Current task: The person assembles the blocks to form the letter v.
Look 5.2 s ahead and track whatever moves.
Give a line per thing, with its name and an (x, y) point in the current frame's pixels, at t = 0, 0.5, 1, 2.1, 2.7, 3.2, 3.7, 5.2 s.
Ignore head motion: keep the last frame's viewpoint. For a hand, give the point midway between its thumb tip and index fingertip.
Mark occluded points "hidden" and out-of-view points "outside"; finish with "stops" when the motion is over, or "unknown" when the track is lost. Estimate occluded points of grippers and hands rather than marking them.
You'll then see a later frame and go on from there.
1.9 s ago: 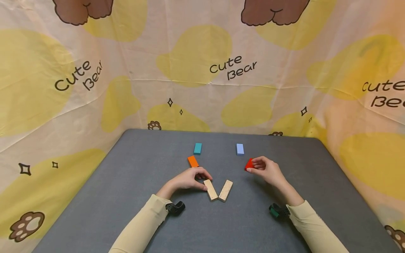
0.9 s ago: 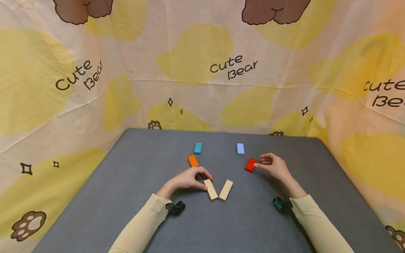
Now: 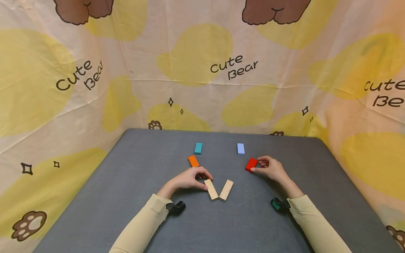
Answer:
red rectangular block: (251, 165) (251, 165) (251, 165) (251, 165) (250, 165) (250, 164) (249, 164) (242, 165)
right hand: (253, 164) (252, 166) (251, 166) (251, 167) (252, 166) (251, 166) (249, 166) (242, 167)

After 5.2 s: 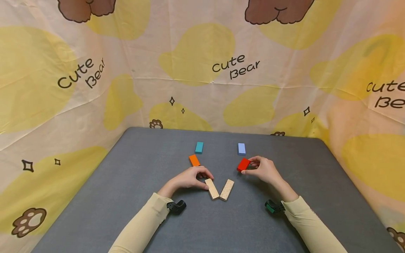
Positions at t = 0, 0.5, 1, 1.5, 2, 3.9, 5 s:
red rectangular block: (243, 165) (241, 167) (239, 168) (237, 169) (236, 170) (234, 174) (234, 174)
right hand: (244, 167) (241, 169) (239, 170) (238, 171) (236, 172) (235, 176) (234, 177)

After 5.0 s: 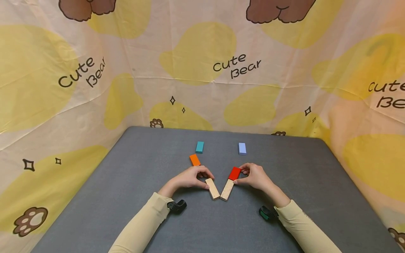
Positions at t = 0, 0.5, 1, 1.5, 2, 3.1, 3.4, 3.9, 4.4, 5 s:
right hand: (235, 176) (235, 177) (235, 176) (236, 176) (236, 174) (240, 161) (242, 156) (244, 150) (241, 147) (240, 148)

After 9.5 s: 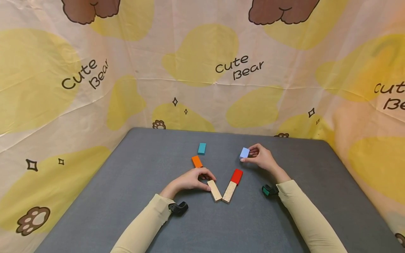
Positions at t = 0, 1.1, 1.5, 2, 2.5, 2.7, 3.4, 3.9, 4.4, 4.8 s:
light blue rectangular block: (244, 153) (245, 157) (245, 160) (244, 161) stops
right hand: (244, 155) (245, 160) (245, 162) (244, 163) stops

